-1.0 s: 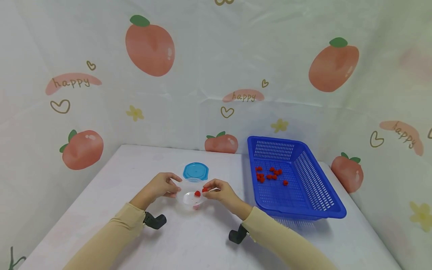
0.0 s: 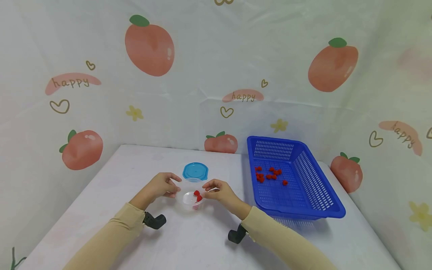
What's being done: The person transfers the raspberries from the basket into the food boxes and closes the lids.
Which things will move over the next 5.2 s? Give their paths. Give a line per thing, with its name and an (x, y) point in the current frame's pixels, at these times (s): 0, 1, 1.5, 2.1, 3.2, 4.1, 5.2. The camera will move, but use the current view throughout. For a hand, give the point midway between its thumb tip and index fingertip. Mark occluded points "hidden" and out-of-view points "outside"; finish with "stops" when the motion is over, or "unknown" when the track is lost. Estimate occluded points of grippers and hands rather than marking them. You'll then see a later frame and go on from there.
right hand: (200, 193) (208, 188) (228, 176) (263, 148) (285, 166) (284, 179) (285, 185)

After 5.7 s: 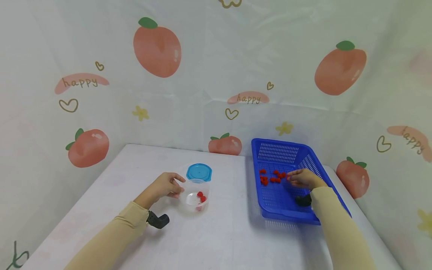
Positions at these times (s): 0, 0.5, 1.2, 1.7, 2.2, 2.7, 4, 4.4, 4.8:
red raspberry: (288, 177) (288, 167) (286, 154) (270, 153) (249, 161) (230, 173) (208, 187) stops
right hand: (287, 179) (286, 169) (286, 155) (268, 154) (247, 162) (227, 174) (204, 190) stops

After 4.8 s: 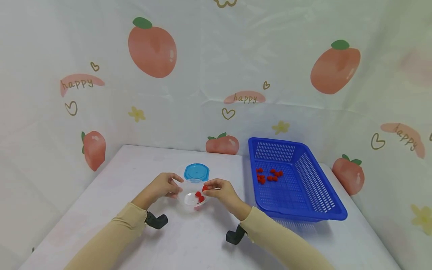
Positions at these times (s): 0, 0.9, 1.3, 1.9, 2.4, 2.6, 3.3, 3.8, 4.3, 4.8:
red raspberry: (205, 188) (194, 203) stops
right hand: (201, 190) (202, 190) (202, 189) (203, 189) (202, 190) (202, 189) (207, 185) (243, 151) (268, 143) (275, 164)

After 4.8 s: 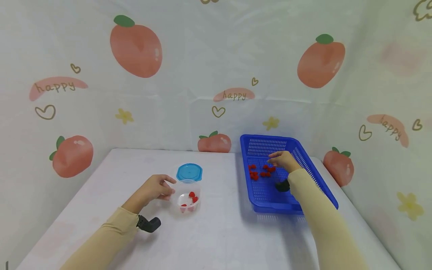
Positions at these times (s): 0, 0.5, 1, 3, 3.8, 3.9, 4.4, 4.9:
red raspberry: (268, 175) (268, 175) (270, 175) (270, 153) (257, 145) (253, 145) (234, 151) (212, 168)
right hand: (268, 160) (268, 172) (266, 174) (268, 154) (254, 146) (251, 146) (231, 153) (208, 170)

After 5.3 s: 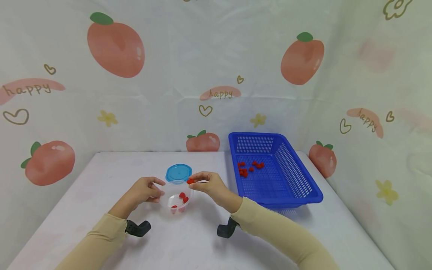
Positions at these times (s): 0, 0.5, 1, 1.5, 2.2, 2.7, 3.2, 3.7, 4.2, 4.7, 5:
red raspberry: (190, 181) (188, 186) (187, 187) (187, 188) (170, 200) stops
right hand: (186, 183) (184, 188) (183, 189) (184, 190) (184, 190) (184, 190) (186, 187) (198, 174) (227, 146) (243, 141) (245, 146)

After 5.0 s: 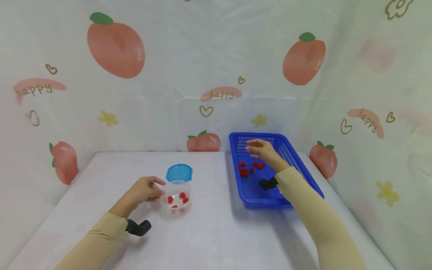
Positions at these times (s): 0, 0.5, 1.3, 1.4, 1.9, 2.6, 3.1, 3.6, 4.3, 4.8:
red raspberry: (246, 175) (246, 175) (246, 175) (246, 175) (246, 175) (246, 175) (248, 167) (252, 156) (249, 150) (242, 151)
right hand: (245, 146) (246, 157) (246, 173) (246, 174) (246, 175) (245, 177) (246, 169) (249, 157) (249, 150) (242, 151)

